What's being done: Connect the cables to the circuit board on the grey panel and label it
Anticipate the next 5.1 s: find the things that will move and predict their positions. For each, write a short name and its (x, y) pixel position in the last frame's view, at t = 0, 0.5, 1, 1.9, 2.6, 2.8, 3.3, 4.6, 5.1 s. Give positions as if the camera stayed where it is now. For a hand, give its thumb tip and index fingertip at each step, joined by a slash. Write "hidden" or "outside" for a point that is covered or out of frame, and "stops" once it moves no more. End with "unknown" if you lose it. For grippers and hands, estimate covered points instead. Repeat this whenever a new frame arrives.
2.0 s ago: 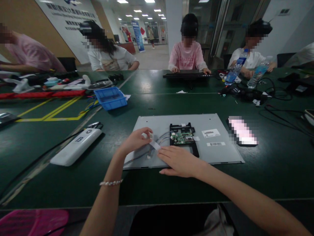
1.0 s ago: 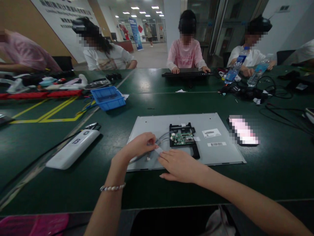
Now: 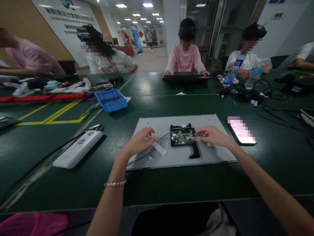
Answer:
long white tape strip: (159, 149) (159, 149) (160, 148) (153, 139) (146, 136) (146, 138) hidden (144, 137) (144, 137)
small white tape piece: (197, 138) (196, 136) (206, 131) (201, 126) (198, 120) (200, 125) (200, 125) hidden hidden
left hand: (157, 138)/(155, 135) (153, 135)/(154, 133) (155, 143)/(154, 139) (149, 136)/(148, 136) (143, 135)/(145, 130) (145, 135)/(147, 130) (150, 131)/(153, 124) (185, 143)/(181, 126) (186, 143)/(181, 126)
right hand: (201, 137)/(197, 135) (200, 137)/(198, 137) (210, 130)/(208, 129) (203, 127)/(200, 124) (198, 121)/(195, 121) (207, 126)/(200, 125) (208, 134)/(203, 127) (201, 124)/(199, 125) (186, 126)/(186, 128)

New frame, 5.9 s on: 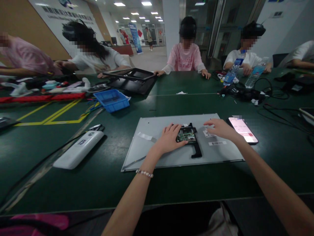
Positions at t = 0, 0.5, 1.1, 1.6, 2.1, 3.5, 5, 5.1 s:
small white tape piece: hidden hidden (213, 128) (199, 136) stops
left hand: (187, 142)/(183, 126) (187, 142)/(183, 125) (187, 142)/(186, 125) (193, 141)/(198, 133) (193, 142)/(199, 138) (192, 144)/(198, 140) (152, 141)/(154, 143) (154, 143)/(157, 146)
right hand: (208, 129)/(203, 126) (208, 129)/(206, 126) (211, 129)/(210, 128) (202, 136)/(199, 135) (201, 136)/(198, 136) (199, 138)/(197, 138) (204, 134)/(200, 135) (204, 134)/(201, 135)

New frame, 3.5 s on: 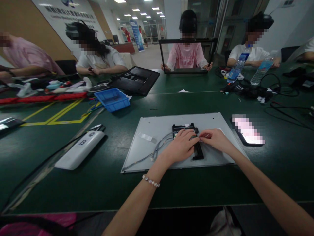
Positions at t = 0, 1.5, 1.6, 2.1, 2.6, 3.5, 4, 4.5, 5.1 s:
long white tape strip: (148, 138) hidden hidden (156, 142) (159, 144) (158, 144) stops
small white tape piece: (199, 139) (200, 140) (200, 140) (200, 140) (200, 139) (200, 140) (200, 140) (199, 140) (207, 133)
left hand: (193, 146)/(200, 142) (150, 143)/(153, 145) (153, 145)/(156, 148) (165, 151)/(164, 151) (159, 146)/(160, 145) (159, 146)/(160, 141) (159, 147)/(160, 141) (163, 144)/(162, 135) (188, 125)/(186, 125)
right hand: (201, 139)/(198, 139) (205, 135)/(202, 136) (205, 135)/(202, 136) (206, 135)/(202, 135) (203, 139)/(200, 137) (202, 140)/(198, 137) (202, 141)/(198, 138) (201, 141)/(198, 139) (212, 131)/(210, 132)

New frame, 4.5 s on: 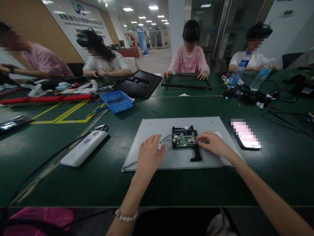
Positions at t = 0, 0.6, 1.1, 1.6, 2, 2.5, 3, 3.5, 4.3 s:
long white tape strip: (158, 144) (158, 144) (158, 144) (158, 144) (157, 144) (150, 141) (150, 144) (150, 139) (150, 139)
small white tape piece: (198, 142) (207, 136) (212, 131) (207, 135) stops
small white tape piece: (186, 127) (189, 126) (195, 125) (201, 124) (201, 124) (201, 124) (201, 124) (201, 124) hidden
left hand: (163, 144)/(163, 136) (188, 127)/(186, 128) (201, 123)/(200, 123) (160, 131)/(154, 129) (155, 138)/(157, 138) (151, 133)/(153, 133) (158, 129)/(158, 124) (183, 131)/(180, 122) (180, 133)/(177, 121)
right hand: (200, 143)/(197, 141) (211, 134)/(209, 135) (213, 132)/(210, 131) (209, 137)/(207, 135) (212, 136)/(210, 136) (212, 135)/(210, 133) (211, 132)/(207, 129) (207, 129)/(202, 126) (184, 124)/(183, 125)

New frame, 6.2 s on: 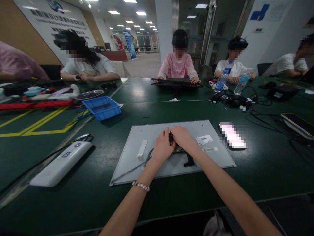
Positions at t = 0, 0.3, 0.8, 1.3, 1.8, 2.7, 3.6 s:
small white tape piece: (199, 139) (199, 139) (199, 139) (198, 140) (196, 140) (191, 143) (192, 146)
left hand: (173, 141)/(169, 128) (174, 141)/(169, 128) (174, 140)/(169, 128) (174, 140)/(169, 128) (175, 139)/(170, 127) (189, 150)/(192, 148) (149, 136)/(153, 132)
right hand: (175, 133)/(173, 135) (176, 133)/(173, 134) (197, 134)/(193, 131) (204, 142)/(199, 139) (201, 141)/(199, 140) (194, 146)/(191, 145) (195, 142)/(194, 144)

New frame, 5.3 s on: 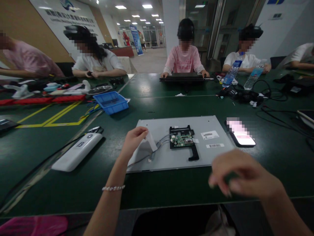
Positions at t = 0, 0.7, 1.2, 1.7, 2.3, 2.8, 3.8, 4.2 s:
small white tape piece: (196, 141) (196, 141) (196, 140) (196, 139) (197, 140) (204, 136) stops
left hand: (148, 133)/(149, 133) (153, 135)/(155, 130) (176, 128)/(176, 129) (184, 121)/(184, 123) (169, 142)/(168, 132) (158, 148)/(162, 145) (166, 138)/(169, 132) (183, 133)/(180, 124)

